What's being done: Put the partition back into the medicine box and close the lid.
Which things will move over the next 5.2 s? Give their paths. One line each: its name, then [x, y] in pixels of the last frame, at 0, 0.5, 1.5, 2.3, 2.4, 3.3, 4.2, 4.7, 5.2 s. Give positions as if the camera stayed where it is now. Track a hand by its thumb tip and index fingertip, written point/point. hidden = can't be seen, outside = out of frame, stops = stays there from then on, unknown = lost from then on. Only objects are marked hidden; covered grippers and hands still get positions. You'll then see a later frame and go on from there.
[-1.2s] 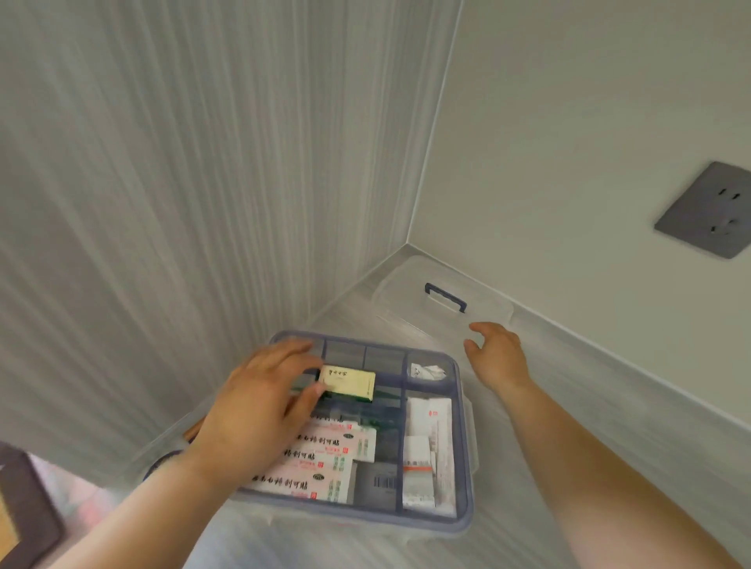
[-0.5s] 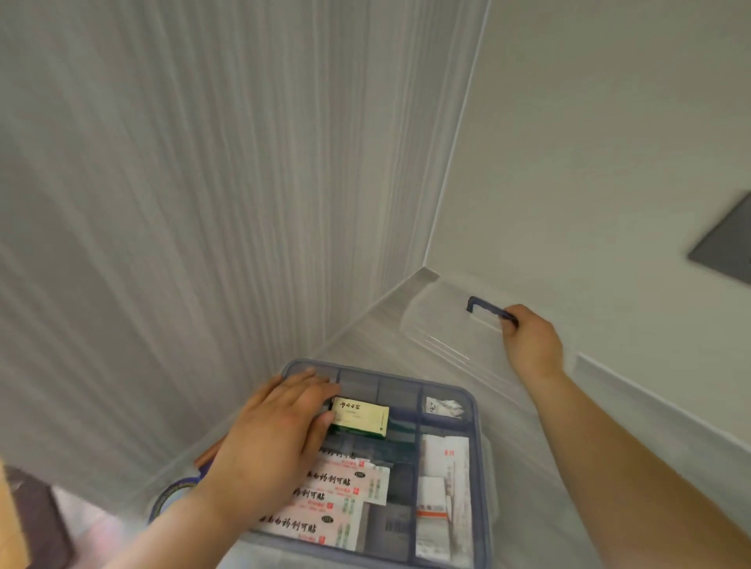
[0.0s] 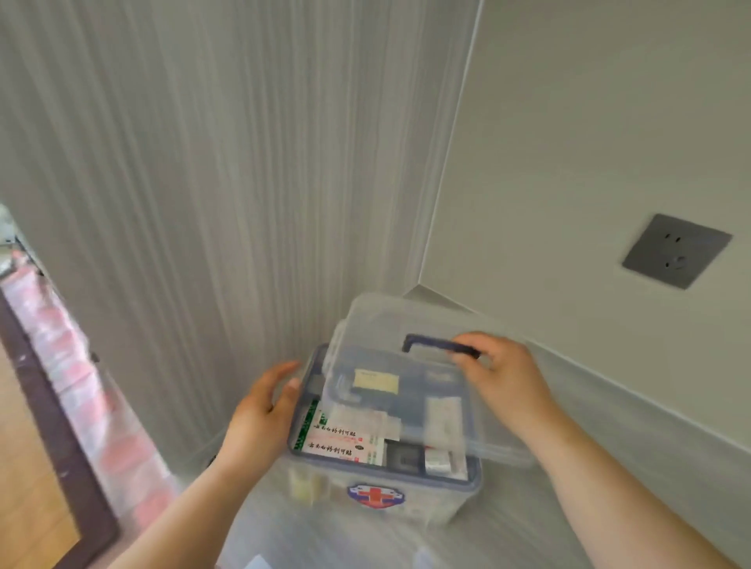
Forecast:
clear plastic lid with blue handle: [428, 373] [382, 407] [381, 411] [379, 413] [379, 413] [373, 409] [379, 408] [380, 406] [381, 401]
left hand: [293, 377]/[304, 360] [296, 401]/[303, 377] [298, 394]/[298, 368] [294, 397]/[291, 369] [296, 395]/[291, 367] [298, 406]/[292, 381] [376, 436]/[374, 437] [375, 430]/[370, 428] [350, 461]/[354, 401]
right hand: [449, 352]/[437, 347] [405, 386]/[391, 376] [401, 368]/[395, 376] [396, 379]/[384, 372] [403, 373]/[389, 359] [360, 398]/[356, 358] [462, 412]/[450, 426] [472, 410]/[470, 398] [443, 449]/[470, 422]

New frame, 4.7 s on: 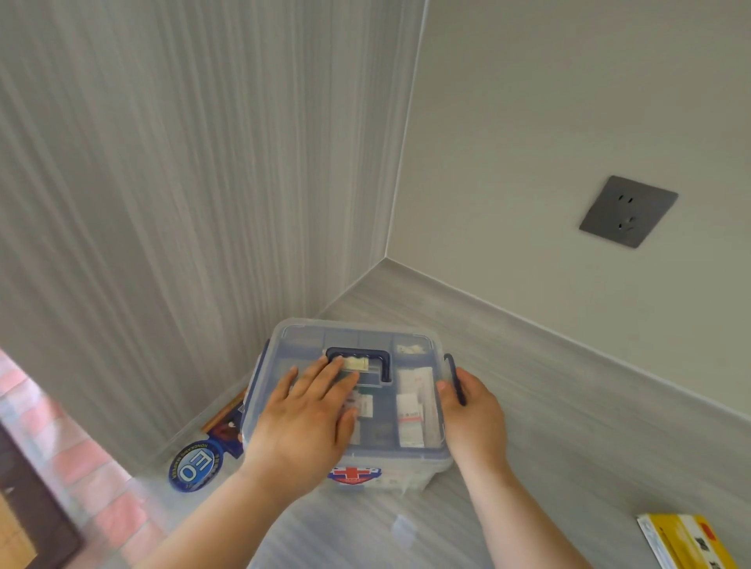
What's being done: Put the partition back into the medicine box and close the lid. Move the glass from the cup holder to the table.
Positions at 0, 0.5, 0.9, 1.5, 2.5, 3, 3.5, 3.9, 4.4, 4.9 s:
clear plastic lid with blue handle: [350, 387] [354, 383] [371, 357] [373, 272] [424, 264] stops
clear medicine box with red cross sticker: [350, 420] [353, 418] [375, 380] [371, 290] [402, 297] stops
yellow medicine carton: [688, 544] [688, 544] [688, 544] [688, 544] [688, 544] [688, 544] [688, 544] [688, 544] [688, 544] outside
left hand: [346, 411]/[343, 408] [322, 446]/[323, 383] [370, 406]/[355, 401] [407, 312]/[399, 285] outside outside outside outside outside outside
right hand: [443, 380]/[441, 368] [417, 421]/[442, 392] [443, 356]/[459, 336] [421, 296]/[420, 284] outside outside outside outside outside outside

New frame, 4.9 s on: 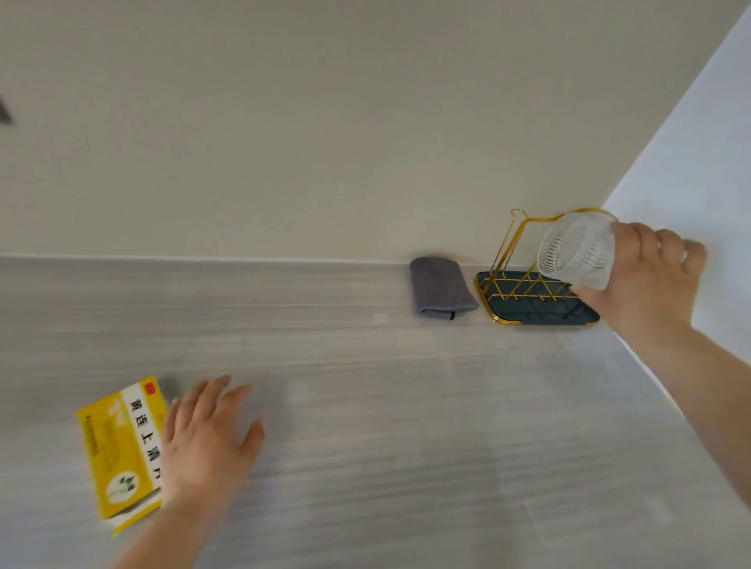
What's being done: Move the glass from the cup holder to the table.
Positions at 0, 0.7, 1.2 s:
yellow medicine carton: [127, 452] [125, 471] [76, 513]
clear ribbed drinking glass: [578, 250] [286, 424] [266, 432]
left hand: [260, 422]/[241, 395] [162, 516]/[120, 439] [16, 562]/[55, 511]
right hand: [581, 292]/[620, 235] [248, 468]/[294, 414] [215, 472]/[281, 420]

